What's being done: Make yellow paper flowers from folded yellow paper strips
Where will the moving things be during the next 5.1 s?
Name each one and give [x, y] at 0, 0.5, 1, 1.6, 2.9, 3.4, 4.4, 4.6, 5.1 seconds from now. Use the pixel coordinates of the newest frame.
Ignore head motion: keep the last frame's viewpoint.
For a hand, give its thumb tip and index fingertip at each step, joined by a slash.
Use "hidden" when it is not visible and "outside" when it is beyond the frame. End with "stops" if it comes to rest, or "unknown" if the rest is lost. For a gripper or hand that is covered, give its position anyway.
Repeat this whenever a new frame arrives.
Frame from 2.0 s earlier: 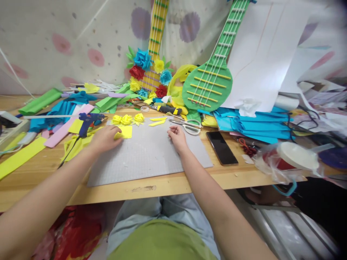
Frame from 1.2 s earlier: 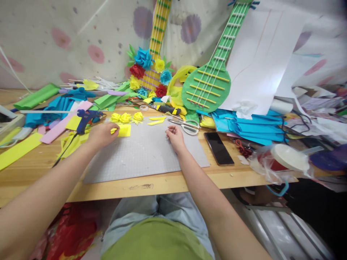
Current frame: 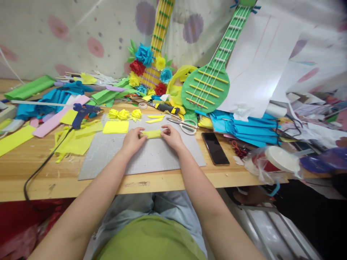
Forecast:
left hand: [146, 136]/[145, 130] [144, 134]/[141, 126] [144, 133]/[138, 123] [144, 133]/[142, 127] [152, 137]/[146, 133] [144, 136]/[144, 132] [145, 135]/[145, 133] [143, 132]/[143, 132] [149, 135]/[148, 131]
right hand: [161, 134]/[161, 128] [161, 134]/[160, 127] [162, 137]/[161, 126] [161, 137]/[160, 127] [161, 136]/[160, 125] [156, 137]/[156, 128] [157, 137]/[153, 131] [157, 138]/[152, 130] [160, 132]/[155, 132]

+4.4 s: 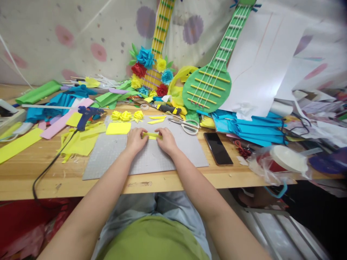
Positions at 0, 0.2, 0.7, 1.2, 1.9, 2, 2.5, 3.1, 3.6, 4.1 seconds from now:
left hand: [147, 136]/[147, 133] [145, 133]/[145, 133] [151, 136]/[150, 132] [148, 133]/[143, 123] [146, 136]/[146, 131] [146, 137]/[147, 135] [146, 138]/[147, 138] [146, 138]/[147, 138] [149, 136]/[148, 136] [150, 136]/[149, 135]
right hand: [159, 138]/[155, 132] [159, 138]/[154, 131] [162, 133]/[157, 133] [159, 133]/[154, 134] [154, 138]/[152, 137] stops

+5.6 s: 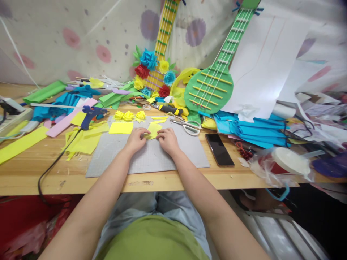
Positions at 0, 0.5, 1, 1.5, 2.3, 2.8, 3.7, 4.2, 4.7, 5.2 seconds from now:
left hand: [143, 139]/[150, 133] [147, 139]/[152, 132] [149, 139]/[154, 129] [152, 138]/[154, 138] [154, 138]/[153, 127] [153, 137]/[152, 128] [156, 138]/[154, 136] [154, 137]/[154, 136] [146, 137]/[153, 135] [147, 135]/[147, 132]
right hand: [161, 137]/[154, 139] [164, 136]/[159, 130] [160, 137]/[156, 131] [163, 135]/[159, 130] [160, 138]/[159, 129] [159, 138]/[158, 130] [160, 138]/[157, 131] [158, 137]/[157, 131] [160, 138]/[156, 132] [155, 140]/[153, 135]

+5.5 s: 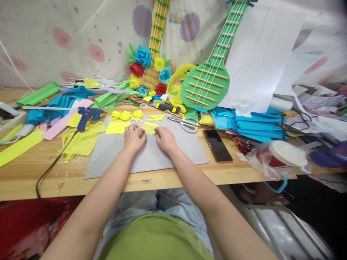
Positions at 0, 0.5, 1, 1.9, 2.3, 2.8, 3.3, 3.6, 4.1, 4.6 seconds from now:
left hand: [145, 134]/[144, 132] [146, 136]/[149, 129] [150, 135]/[151, 129] [147, 135]/[149, 132] [148, 135]/[149, 135] [148, 135]/[149, 135] [151, 134]/[150, 134] [153, 135]/[153, 134] [152, 135]/[152, 134] [148, 135]/[152, 134]

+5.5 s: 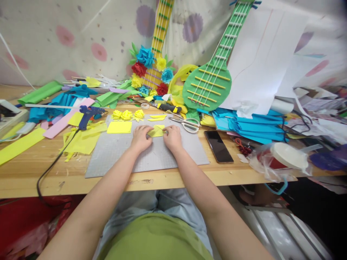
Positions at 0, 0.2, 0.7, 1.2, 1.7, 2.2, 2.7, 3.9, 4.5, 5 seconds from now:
left hand: [148, 138]/[154, 130] [150, 138]/[155, 130] [150, 137]/[154, 135] [151, 132]/[152, 132] [153, 138]/[156, 138] [154, 135]/[154, 127] [155, 134]/[155, 126] [154, 134]/[155, 134] stops
right hand: [167, 134]/[162, 131] [166, 134]/[163, 126] [166, 133]/[162, 124] [163, 135]/[159, 124] [164, 135]/[159, 125] [160, 136]/[158, 129] stops

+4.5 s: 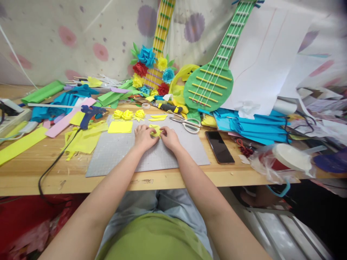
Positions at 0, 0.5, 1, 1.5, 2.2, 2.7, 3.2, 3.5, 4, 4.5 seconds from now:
left hand: [158, 137]/[155, 133] [157, 135]/[155, 135] [156, 135]/[154, 135] [156, 135]/[156, 133] [156, 135]/[155, 134] [155, 135]/[155, 135] [156, 136]/[155, 134] [150, 136]/[155, 134] [141, 132]/[145, 126] [149, 130]/[150, 129]

